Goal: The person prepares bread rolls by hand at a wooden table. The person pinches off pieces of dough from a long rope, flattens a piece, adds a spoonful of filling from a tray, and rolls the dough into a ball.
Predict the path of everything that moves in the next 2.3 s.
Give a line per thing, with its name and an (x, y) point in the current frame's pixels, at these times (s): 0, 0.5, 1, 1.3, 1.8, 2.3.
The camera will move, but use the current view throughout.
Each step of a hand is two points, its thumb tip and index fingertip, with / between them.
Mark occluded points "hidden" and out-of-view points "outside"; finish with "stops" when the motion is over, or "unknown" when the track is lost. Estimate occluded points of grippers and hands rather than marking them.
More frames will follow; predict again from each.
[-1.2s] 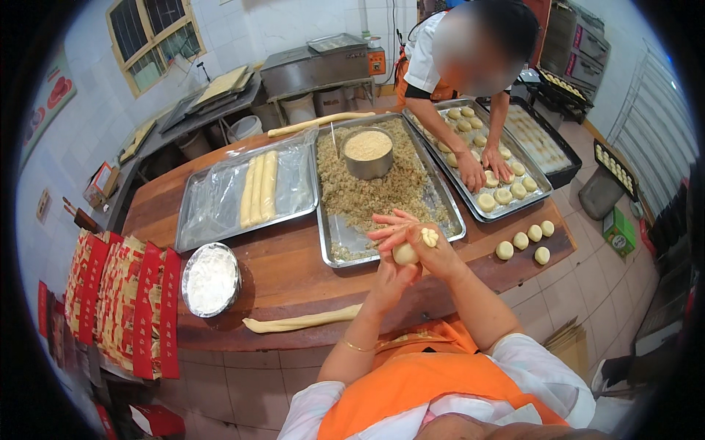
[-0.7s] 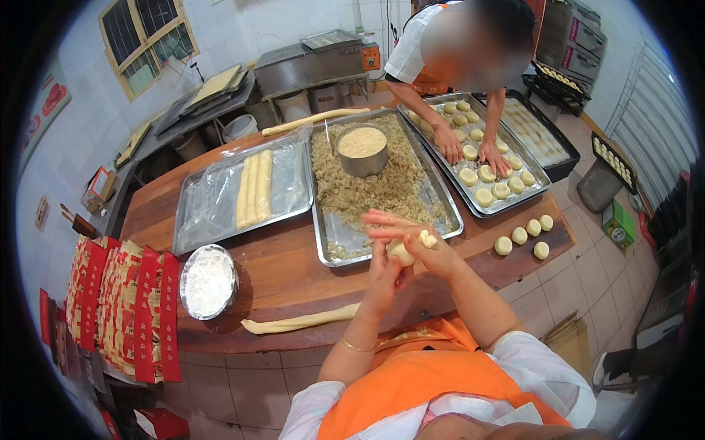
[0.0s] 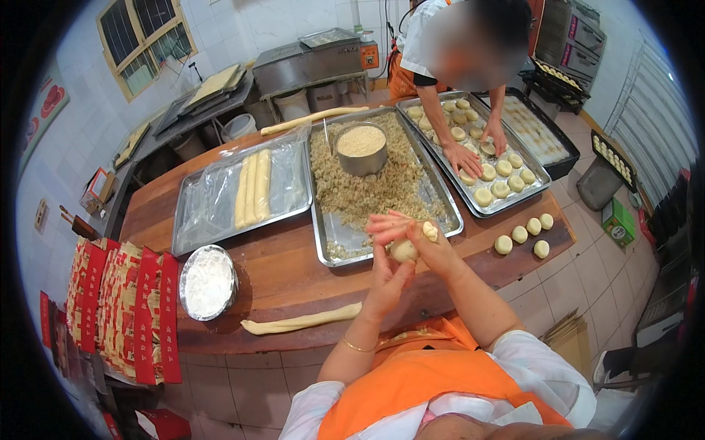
round dough ball: (403, 251) (399, 255) (387, 246) (382, 247) (391, 254) (405, 265)
small dough scrap: (430, 231) (420, 235) (409, 229) (408, 231) (408, 241) hidden
left hand: (393, 255)/(407, 234) (382, 252)/(399, 236) (371, 240)/(384, 229) (365, 245)/(383, 231) (367, 240)/(395, 242) (415, 266)/(417, 251)
right hand: (406, 227)/(382, 244) (390, 239)/(375, 255) (399, 238)/(403, 227) (402, 242)/(401, 233) (405, 249)/(405, 243) (415, 265)/(413, 257)

